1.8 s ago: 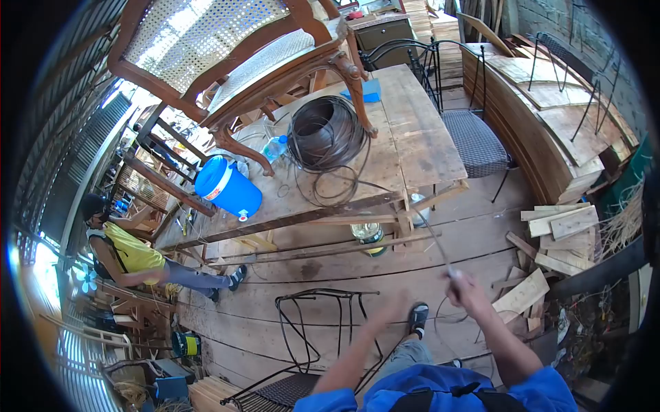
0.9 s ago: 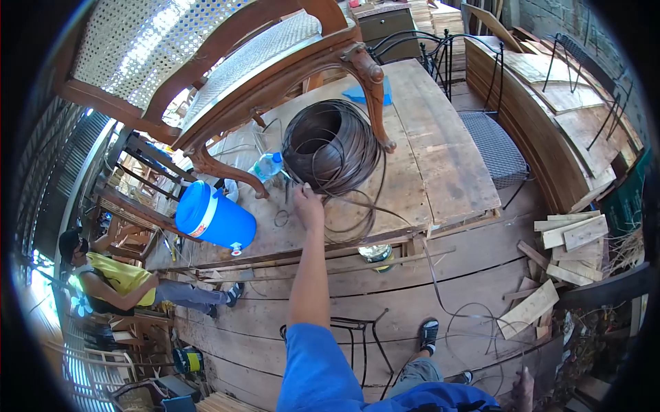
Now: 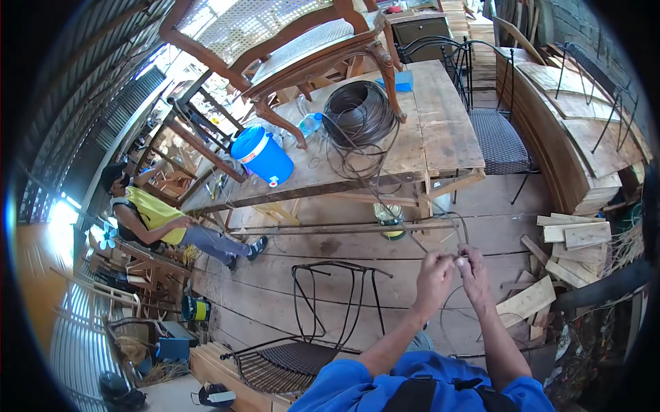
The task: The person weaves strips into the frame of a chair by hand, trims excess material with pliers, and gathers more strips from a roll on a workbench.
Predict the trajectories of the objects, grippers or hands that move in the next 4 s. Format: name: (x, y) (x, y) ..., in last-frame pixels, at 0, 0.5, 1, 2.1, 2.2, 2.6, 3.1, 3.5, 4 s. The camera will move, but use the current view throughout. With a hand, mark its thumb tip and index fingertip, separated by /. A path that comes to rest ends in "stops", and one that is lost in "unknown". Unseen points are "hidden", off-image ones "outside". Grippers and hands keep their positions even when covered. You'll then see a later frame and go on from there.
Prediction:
long dark brown weaving strip: (460, 242) (447, 265) (421, 276) (334, 298) (339, 311) (447, 302) (511, 338) hidden (501, 331)
left hand: (450, 263)/(450, 256) (438, 281)/(445, 280) (409, 249)/(414, 253) (278, 253)/(279, 246) (308, 264)/(312, 258) (446, 315)/(454, 311) (435, 316)/(436, 304) (402, 279)/(404, 283) (486, 354)/(487, 351)
right hand: (461, 259)/(461, 251) (453, 265)/(447, 275) (436, 299)/(441, 298) (464, 333)/(464, 322) (467, 327)/(468, 315) (442, 333)/(442, 328) (508, 354)/(506, 349) outside (529, 356)/(517, 357)

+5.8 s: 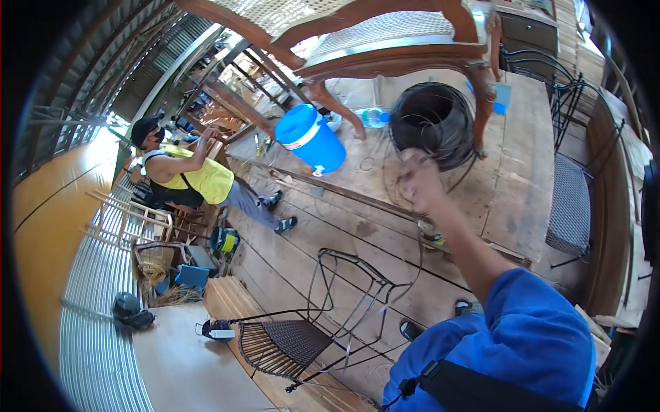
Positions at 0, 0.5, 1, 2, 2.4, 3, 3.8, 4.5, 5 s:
long dark brown weaving strip: (418, 263) (381, 304) (337, 370) (337, 262) (327, 314) (353, 394) (354, 330) (391, 280) (374, 337)
left hand: (285, 403)/(293, 405) (373, 317)/(379, 322) outside (231, 392)/(238, 391) outside outside (337, 381)/(338, 376) (370, 304)/(370, 310) outside
right hand: (389, 181)/(389, 181) (395, 355)/(396, 347) (411, 201)/(403, 203) (435, 233)/(419, 237) (418, 121)/(406, 138) (388, 126)/(380, 131) (393, 175)/(390, 179) (391, 327)/(378, 320) (414, 126)/(413, 132)

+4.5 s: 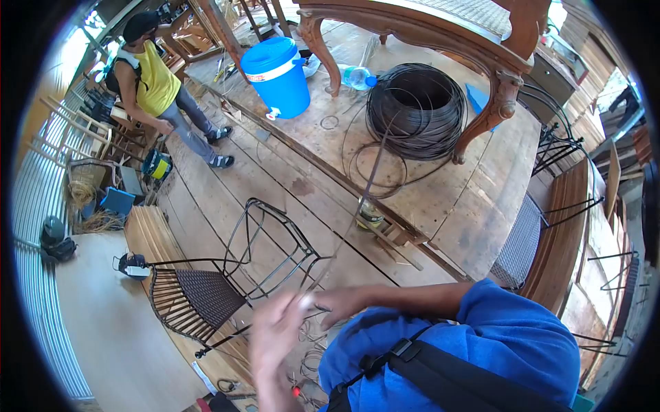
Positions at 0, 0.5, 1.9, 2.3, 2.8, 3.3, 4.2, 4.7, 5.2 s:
long dark brown weaving strip: (330, 270) (299, 330) (308, 354) (248, 401) (248, 388) (274, 381) (303, 352) outside outside
left hand: (305, 302)/(302, 306) outside (212, 411)/(209, 411) unknown
right hand: (318, 320)/(304, 308) (405, 103)/(402, 108) (407, 115)/(402, 121) (288, 163)/(270, 162) (295, 285)/(284, 290) (372, 246)/(377, 243) (390, 228)/(400, 224) (385, 235)/(389, 240) (352, 264)/(354, 267)

